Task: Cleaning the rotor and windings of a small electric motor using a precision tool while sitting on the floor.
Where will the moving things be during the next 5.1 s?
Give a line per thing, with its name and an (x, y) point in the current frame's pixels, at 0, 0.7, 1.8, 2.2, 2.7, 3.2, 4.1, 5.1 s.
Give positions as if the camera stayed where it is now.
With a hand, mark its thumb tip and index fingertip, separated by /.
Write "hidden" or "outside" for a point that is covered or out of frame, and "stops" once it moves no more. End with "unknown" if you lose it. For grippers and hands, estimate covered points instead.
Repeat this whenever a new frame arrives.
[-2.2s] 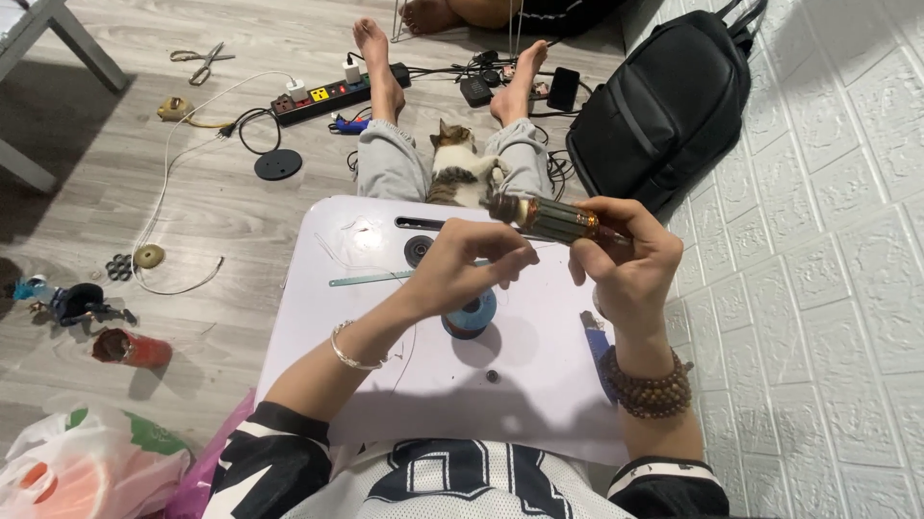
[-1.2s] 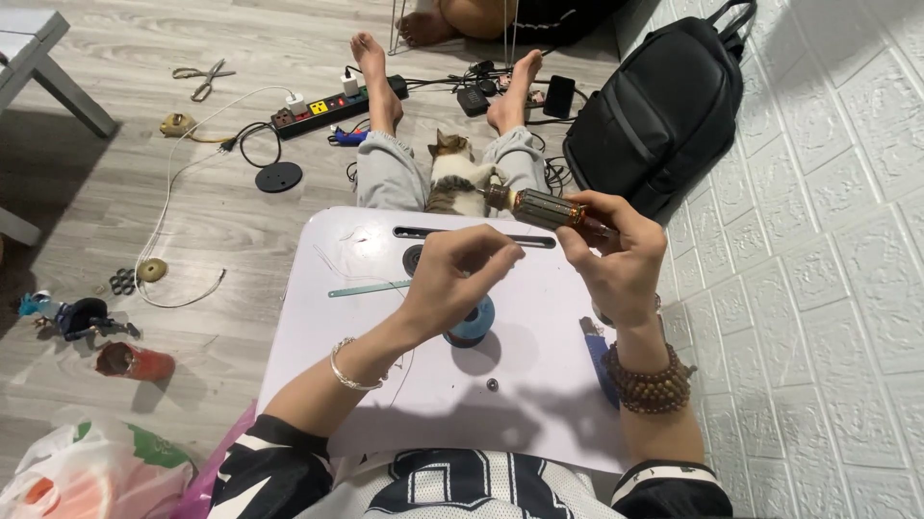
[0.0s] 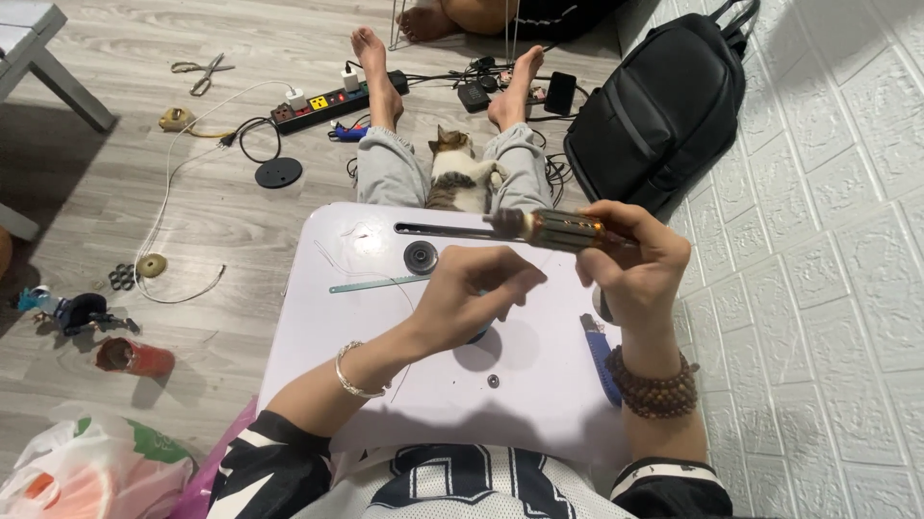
motor rotor with copper windings: (559, 229) (536, 274) (571, 248) (541, 280) (545, 246) (552, 232) (557, 251) (527, 269)
left hand: (534, 277)/(539, 281) (508, 258)/(512, 260) (532, 267)/(541, 258) (513, 251)/(524, 241) (508, 255)/(521, 243) (511, 264)/(527, 255) (514, 262)/(520, 267) (492, 294)/(504, 244)
right hand: (581, 245)/(588, 214) (552, 284)/(551, 252) (583, 258)/(591, 225) (560, 291)/(557, 259) (556, 258)/(562, 227) (568, 251)/(581, 216) (581, 266)/(578, 231) (539, 281)/(550, 248)

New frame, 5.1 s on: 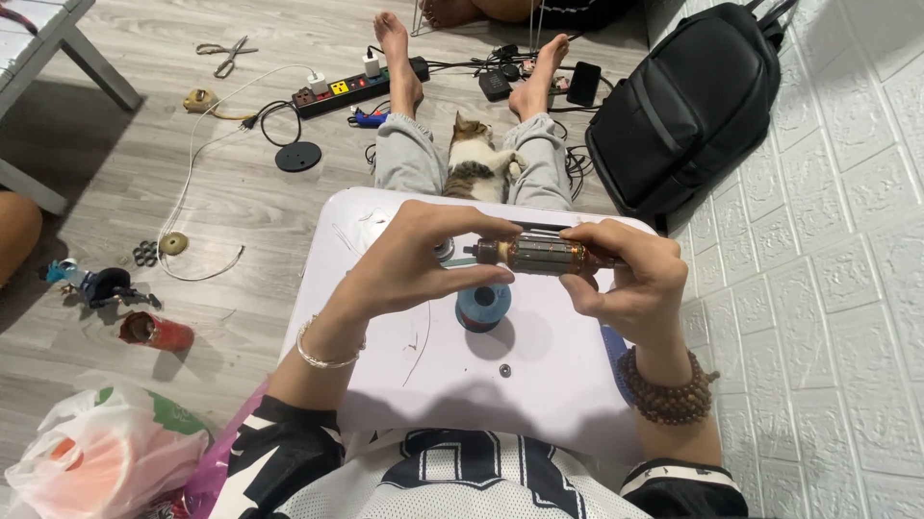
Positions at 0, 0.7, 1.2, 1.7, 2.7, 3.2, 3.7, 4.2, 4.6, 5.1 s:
motor rotor with copper windings: (543, 257) (539, 259) (539, 259) (540, 259) (548, 263) (552, 262) (553, 262) (569, 253) (567, 242) (575, 238)
left hand: (505, 281)/(519, 229) (514, 293)/(528, 231) (502, 289)/(517, 234) (501, 283)/(519, 235) (510, 288)/(514, 251) (514, 289)/(521, 238) (513, 282)/(518, 237) (498, 278)/(499, 231) (520, 273)/(515, 209) (508, 256)/(512, 222)
right hand: (554, 269)/(567, 235) (551, 274)/(563, 238) (552, 276)/(565, 237) (552, 276)/(565, 236) (557, 282)/(571, 240) (571, 284)/(581, 241) (567, 281)/(581, 241) (589, 277)/(603, 235) (585, 257)/(592, 222) (597, 254)/(595, 217)

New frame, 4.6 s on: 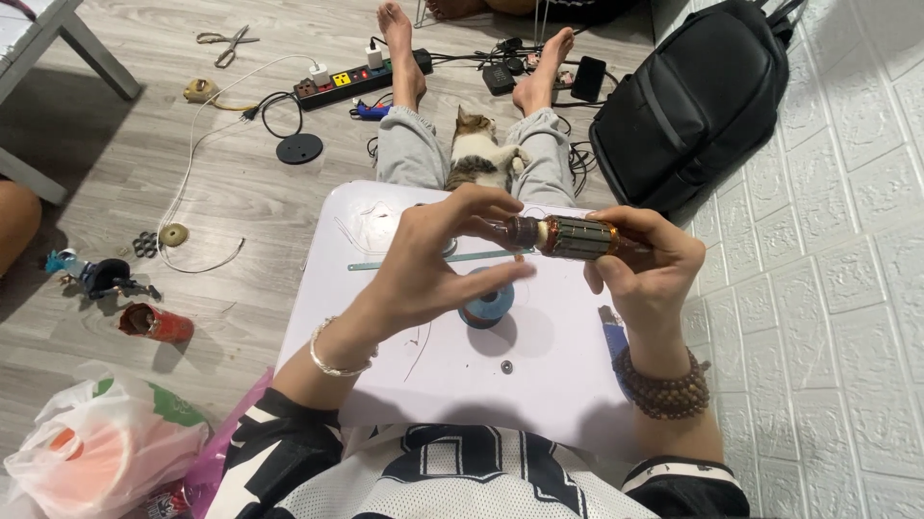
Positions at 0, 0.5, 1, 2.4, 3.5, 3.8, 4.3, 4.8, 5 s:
motor rotor with copper windings: (575, 238) (583, 233) (570, 241) (558, 246) (547, 256) stops
left hand: (527, 269)/(523, 203) (516, 251)/(520, 217) (532, 268)/(539, 215) (524, 283)/(530, 213) (509, 282)/(529, 232) (503, 284)/(527, 231) (513, 283)/(520, 221) (509, 282)/(524, 232) (508, 284)/(526, 229)
right hand: (592, 254)/(600, 218) (604, 250)/(603, 213) (589, 256)/(591, 220) (575, 264)/(580, 222) (559, 278)/(574, 235) stops

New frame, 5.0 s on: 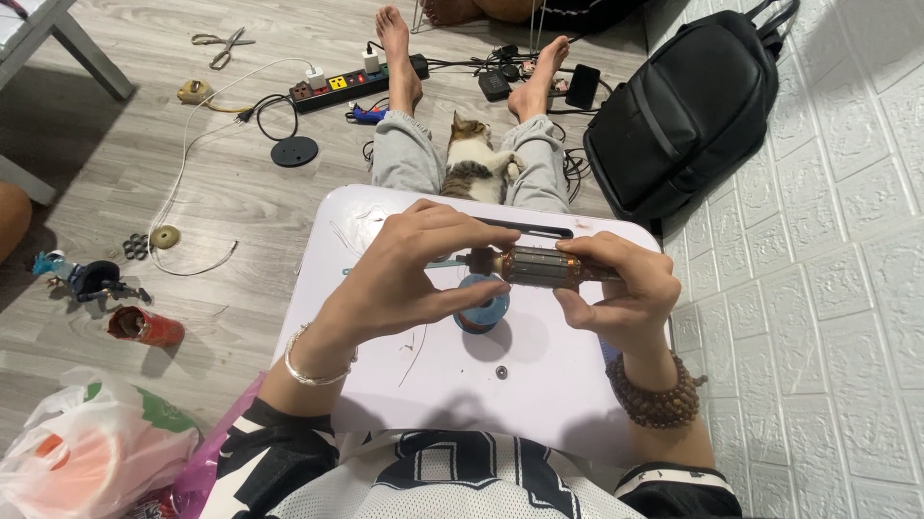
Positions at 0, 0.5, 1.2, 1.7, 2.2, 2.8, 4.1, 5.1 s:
left hand: (502, 291)/(519, 237) (495, 289)/(517, 236) (495, 282)/(521, 230) (503, 286)/(525, 229) (511, 285)/(526, 229) (512, 283)/(520, 235) (526, 290)/(530, 245) (542, 278)/(557, 254)
right hand: (548, 285)/(564, 244) (544, 284)/(558, 244) (551, 282)/(565, 240) (545, 286)/(560, 247) (548, 284)/(563, 242) (544, 289)/(560, 247) (531, 292)/(544, 249) (542, 286)/(548, 242)

